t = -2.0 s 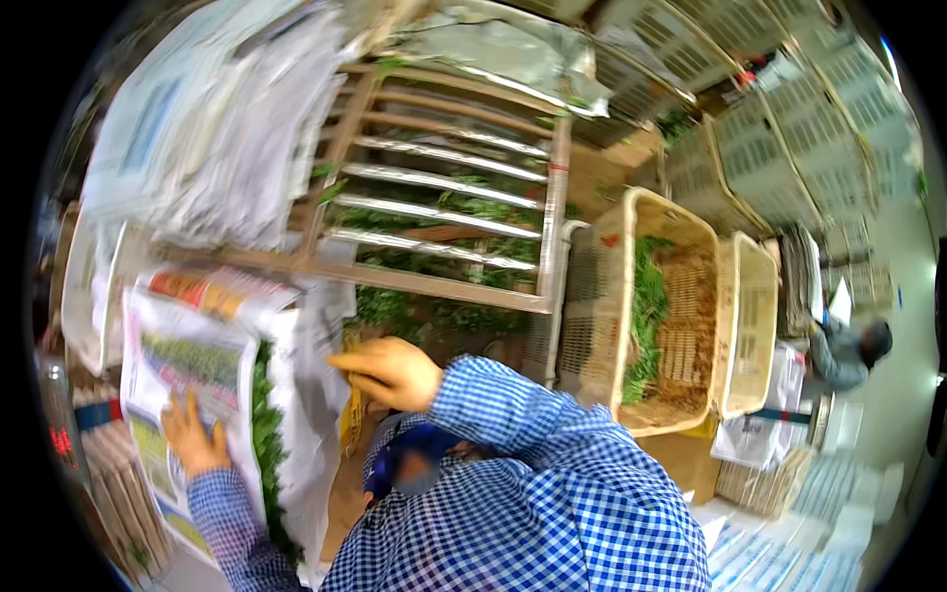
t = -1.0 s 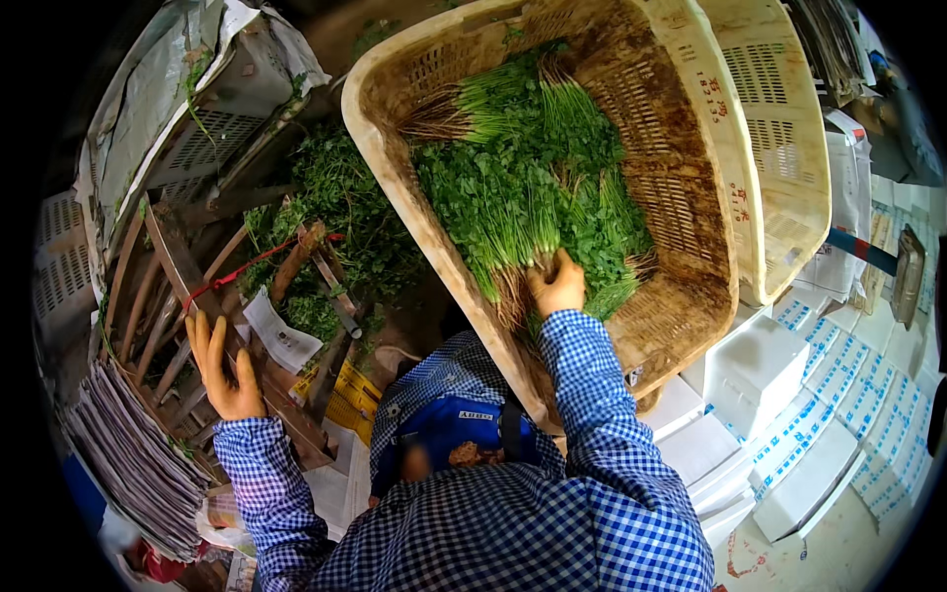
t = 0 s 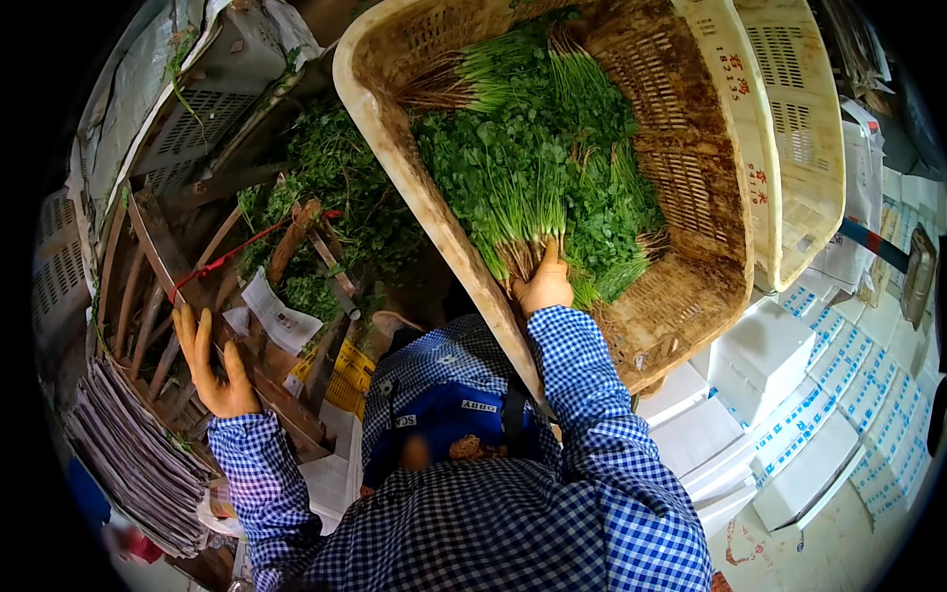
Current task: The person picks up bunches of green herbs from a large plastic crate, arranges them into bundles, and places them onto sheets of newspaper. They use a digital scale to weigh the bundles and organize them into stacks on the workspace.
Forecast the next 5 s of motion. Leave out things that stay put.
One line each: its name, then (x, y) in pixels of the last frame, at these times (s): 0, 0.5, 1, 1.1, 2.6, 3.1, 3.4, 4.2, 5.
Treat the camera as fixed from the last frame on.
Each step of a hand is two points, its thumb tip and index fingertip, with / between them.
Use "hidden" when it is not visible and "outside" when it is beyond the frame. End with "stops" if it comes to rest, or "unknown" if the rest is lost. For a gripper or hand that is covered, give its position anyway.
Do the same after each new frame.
bunch of cilantro with roots: (515, 207) (511, 202) (527, 178) (528, 173) (530, 155) (95, 331) (191, 390) (182, 400) (136, 432)
left hand: (225, 340)/(205, 308) (223, 340)/(204, 312) (520, 269)/(505, 250) (554, 213)/(528, 239) (495, 204)/(505, 204) (181, 513)/(153, 418) (243, 426)/(251, 414) (248, 396)/(244, 373) (266, 543)/(246, 524)
right hand: (517, 285)/(559, 238) (523, 282)/(548, 228) (577, 210)/(587, 185) (576, 207)/(588, 187) (542, 236)/(575, 206) (557, 241)/(589, 202) (543, 230)/(568, 184) (267, 418)/(238, 433) unknown

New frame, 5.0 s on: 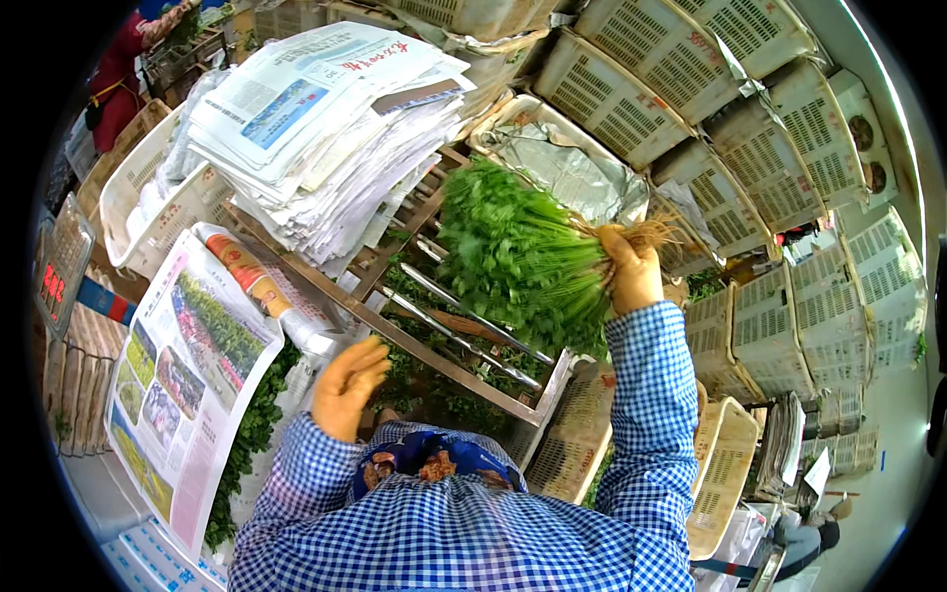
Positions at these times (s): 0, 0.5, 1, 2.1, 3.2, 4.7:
bunch of cilantro with roots: (542, 259) (464, 332) (490, 324) (486, 331) (488, 335) (486, 325)
left hand: (368, 372)/(370, 340) (418, 329)/(406, 288) (476, 346)/(479, 318) (440, 327)/(439, 316) (478, 347)/(479, 320) (464, 337)/(434, 310)
right hand: (605, 230)/(599, 230) (500, 277)/(513, 275) (510, 350)/(540, 326) (531, 310)/(524, 304) (564, 304)/(567, 297) (498, 341)/(531, 313)

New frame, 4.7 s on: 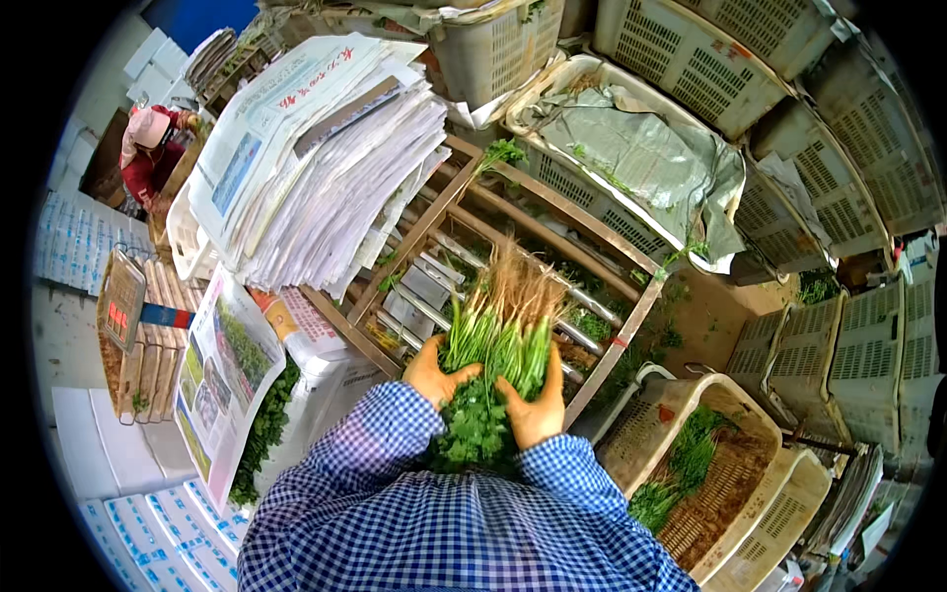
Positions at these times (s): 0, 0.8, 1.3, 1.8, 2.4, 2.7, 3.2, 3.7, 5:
bunch of cilantro with roots: (497, 355) (512, 343) (472, 384) (435, 407) (165, 363) (181, 360) (246, 324) (223, 328) (246, 321)
left hand: (471, 366)/(449, 331) (503, 355)/(464, 334) (454, 424)/(450, 365) (411, 441)/(403, 398) (183, 382)/(172, 339) (183, 355)/(186, 311) (247, 312)/(265, 265) (223, 299)/(223, 270) (443, 373)/(464, 349)
right hand: (496, 381)/(557, 345) (534, 359)/(566, 337) (504, 410)/(542, 381) (454, 437)/(503, 401) (202, 365)/(213, 308) (194, 385)/(222, 356) (233, 415)/(235, 396) (267, 306)/(274, 291) (629, 516)/(636, 508)

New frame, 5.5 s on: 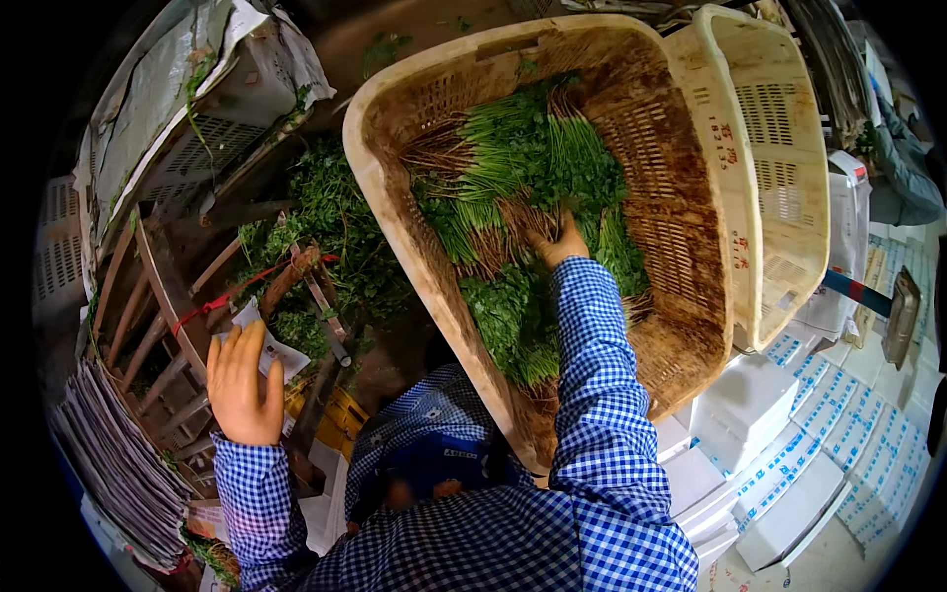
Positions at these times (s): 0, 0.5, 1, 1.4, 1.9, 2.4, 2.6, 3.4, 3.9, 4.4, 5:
bunch of cilantro with roots: (522, 329) (522, 329) (522, 329) (535, 333) (530, 330) (536, 333) (534, 333) (561, 333) (612, 326) (572, 313) (573, 310)
left hand: (268, 361)/(254, 323) (260, 367)/(252, 332) (254, 363)/(250, 329) (255, 365)/(247, 331) (261, 368)/(252, 332) (260, 369)/(249, 333) (260, 362)/(251, 327) (260, 360)/(251, 327) (436, 399)/(421, 323) (560, 362)/(544, 359) (546, 356)/(535, 356)
right hand: (539, 238)/(575, 215) (492, 240)/(548, 214) (578, 347)/(598, 337) (522, 383)/(560, 361) (537, 355)/(538, 361) (522, 380)/(548, 360) (528, 392)/(554, 366) (591, 377)/(581, 360) (626, 368)/(604, 354) (533, 359)/(553, 346) (531, 398)/(564, 361)

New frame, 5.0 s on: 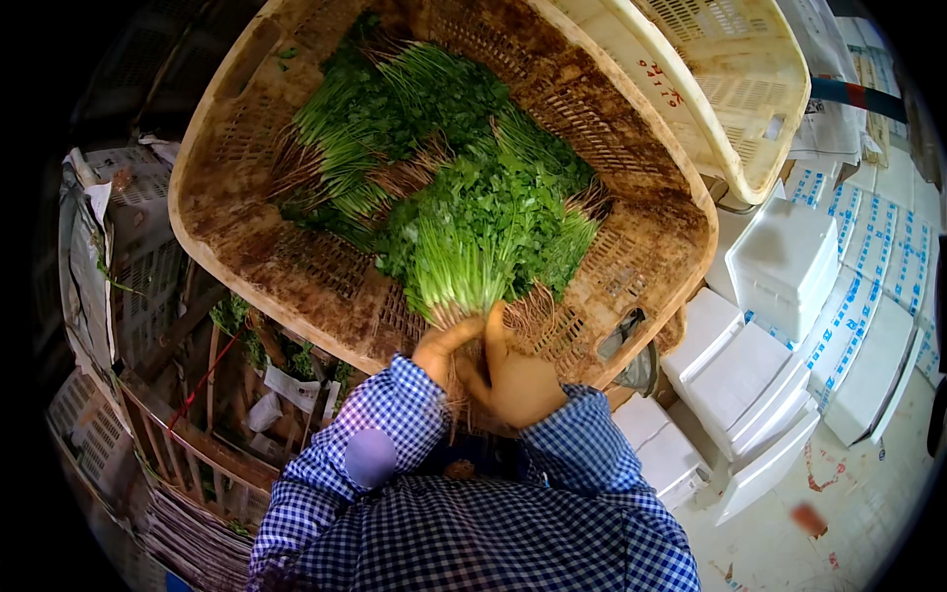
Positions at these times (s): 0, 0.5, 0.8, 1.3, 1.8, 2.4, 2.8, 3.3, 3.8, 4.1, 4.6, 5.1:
bunch of cilantro with roots: (468, 255) (431, 237) (247, 276) (212, 463) (212, 464) (211, 437) (217, 438) (220, 470) (215, 490) (308, 559) (320, 494) (223, 486)
left hand: (472, 314)/(479, 311) (398, 288)/(448, 285) (218, 440)/(249, 377) (253, 496)/(258, 480) (252, 491)/(244, 478) (251, 487)/(233, 466) (259, 474)/(238, 457) (259, 483)/(237, 468) (259, 505)/(234, 485) (338, 583)/(307, 554) (333, 534)/(319, 485) (202, 546)/(206, 511)
right hand: (468, 368)/(497, 310) (491, 266)/(513, 225) (499, 259)/(515, 216) (471, 273)/(471, 224) (210, 486)/(184, 444) (194, 458)/(168, 408) (182, 502)/(146, 500) (188, 502)/(174, 502) (182, 532)/(156, 528) outside/(278, 555) (273, 539)/(262, 453) (194, 528)/(163, 464)

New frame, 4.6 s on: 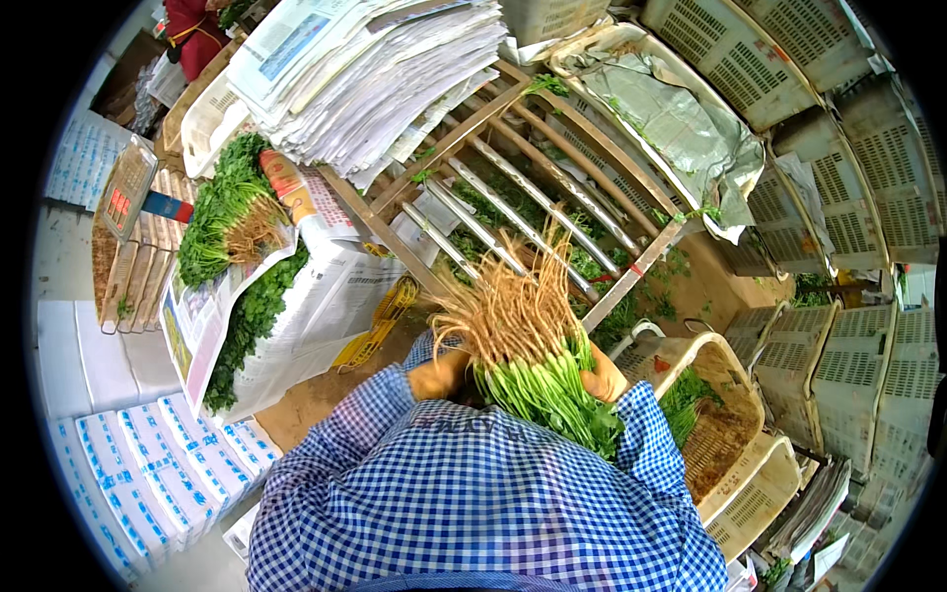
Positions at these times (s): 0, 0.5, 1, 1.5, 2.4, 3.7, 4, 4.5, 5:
bunch of cilantro with roots: (540, 385) (571, 276) (529, 248) (527, 249) (548, 237) (226, 319) (217, 310) (183, 282) (200, 294)
left hand: (481, 375)/(496, 349) (565, 217)/(522, 189) (502, 224)/(469, 186) (523, 244)/(497, 204) (538, 241)/(501, 211) (213, 309)/(231, 268) (208, 291)/(223, 273) (191, 283)/(200, 257) (223, 260)/(221, 251)
right hand: (583, 376)/(564, 324) (605, 254)/(625, 229) (579, 263)/(609, 249) (536, 253)/(575, 239) (570, 240)/(585, 223) (204, 337)/(231, 358) (194, 327)/(194, 357) (221, 324)/(215, 326) (223, 259)/(226, 254)

